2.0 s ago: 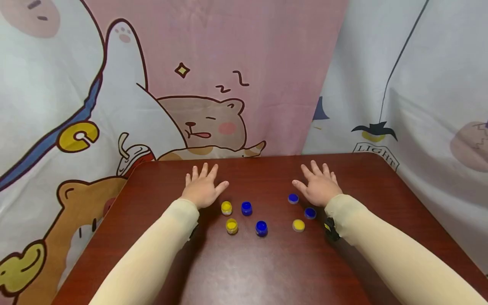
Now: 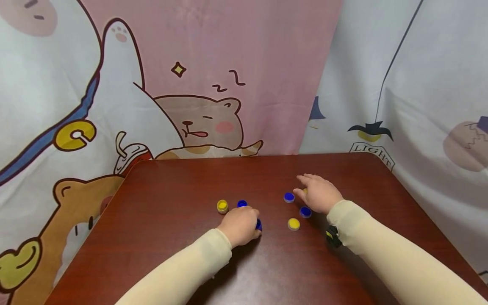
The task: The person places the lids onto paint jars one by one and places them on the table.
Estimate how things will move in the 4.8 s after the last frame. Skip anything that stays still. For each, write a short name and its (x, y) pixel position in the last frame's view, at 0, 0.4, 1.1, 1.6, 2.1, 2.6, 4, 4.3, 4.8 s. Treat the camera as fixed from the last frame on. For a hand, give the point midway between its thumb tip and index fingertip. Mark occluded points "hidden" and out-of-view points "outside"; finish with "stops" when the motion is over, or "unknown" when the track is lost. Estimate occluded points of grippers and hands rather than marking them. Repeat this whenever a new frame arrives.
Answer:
small blue paint jar: (258, 225) (258, 225) (258, 225) (258, 225) (254, 215) (257, 214) stops
blue jar lid: (289, 197) (289, 197) (288, 197) (287, 195) (281, 197) (275, 204) (266, 209) stops
left hand: (262, 227) (262, 228) (261, 229) (261, 227) (259, 218) (262, 218) (264, 215) stops
right hand: (299, 185) (294, 195) (289, 199) (289, 198) (282, 200) (277, 207) (267, 213) stops

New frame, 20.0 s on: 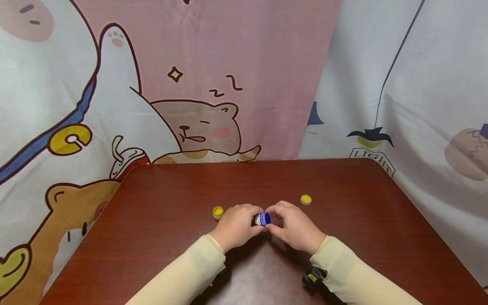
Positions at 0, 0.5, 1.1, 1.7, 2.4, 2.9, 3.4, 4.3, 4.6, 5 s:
small blue paint jar: (259, 219) (259, 219) (259, 218) (252, 211) (213, 198) (190, 204) (183, 211) stops
blue jar lid: (266, 219) (266, 218) (266, 216) (257, 210) (215, 195) (190, 202) (184, 209) stops
left hand: (267, 223) (268, 222) (267, 221) (259, 214) (221, 200) (197, 206) (188, 212) (188, 212) (190, 207) (200, 199)
right hand: (268, 223) (268, 223) (267, 221) (277, 209) (309, 192) unknown

